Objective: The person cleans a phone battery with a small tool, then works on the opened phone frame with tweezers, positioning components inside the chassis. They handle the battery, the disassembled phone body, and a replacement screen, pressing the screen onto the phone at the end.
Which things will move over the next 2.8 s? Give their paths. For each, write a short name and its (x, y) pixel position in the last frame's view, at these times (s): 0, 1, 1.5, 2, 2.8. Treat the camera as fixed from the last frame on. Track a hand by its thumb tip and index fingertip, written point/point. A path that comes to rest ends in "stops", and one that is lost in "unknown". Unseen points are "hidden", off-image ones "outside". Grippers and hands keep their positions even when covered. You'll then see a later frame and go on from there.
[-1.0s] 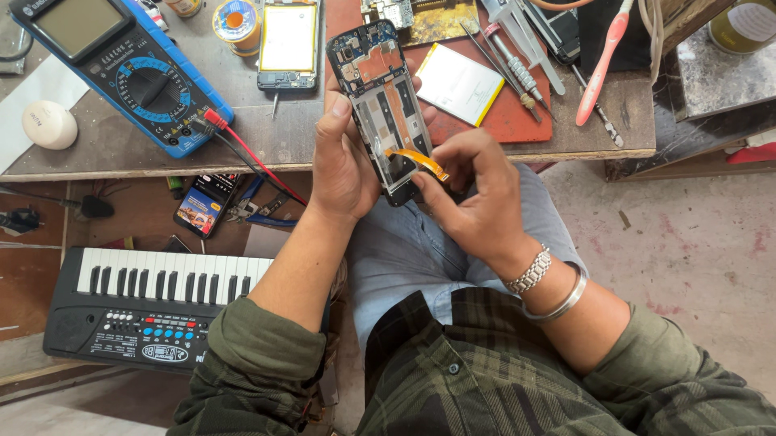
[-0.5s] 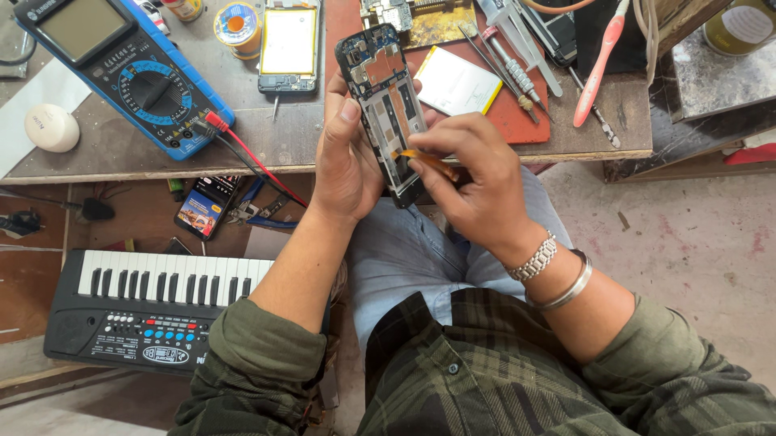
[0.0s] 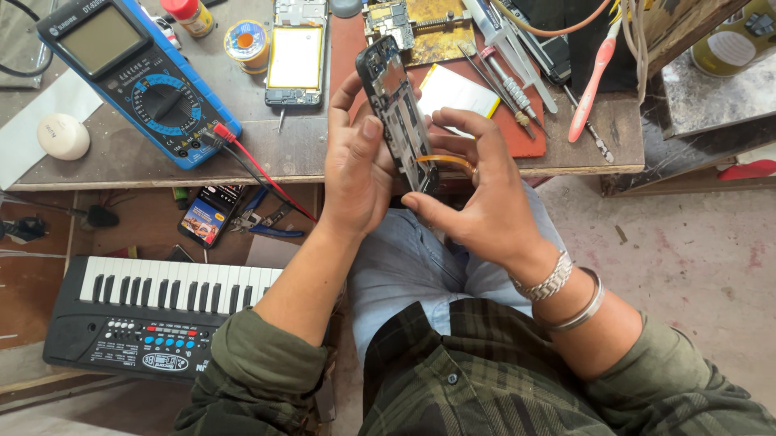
opened black smartphone with orange flex cable: (398, 119) (473, 77) (471, 116) (411, 139) (413, 152)
left hand: (368, 122)/(360, 71) (451, 118)/(404, 36) (401, 120)/(432, 56) (358, 121)/(430, 79) (372, 115)/(425, 88)
right hand: (408, 205)/(444, 114) (528, 142)/(491, 53) (543, 141)/(447, 126) (493, 168)/(412, 161) (497, 74)/(491, 71)

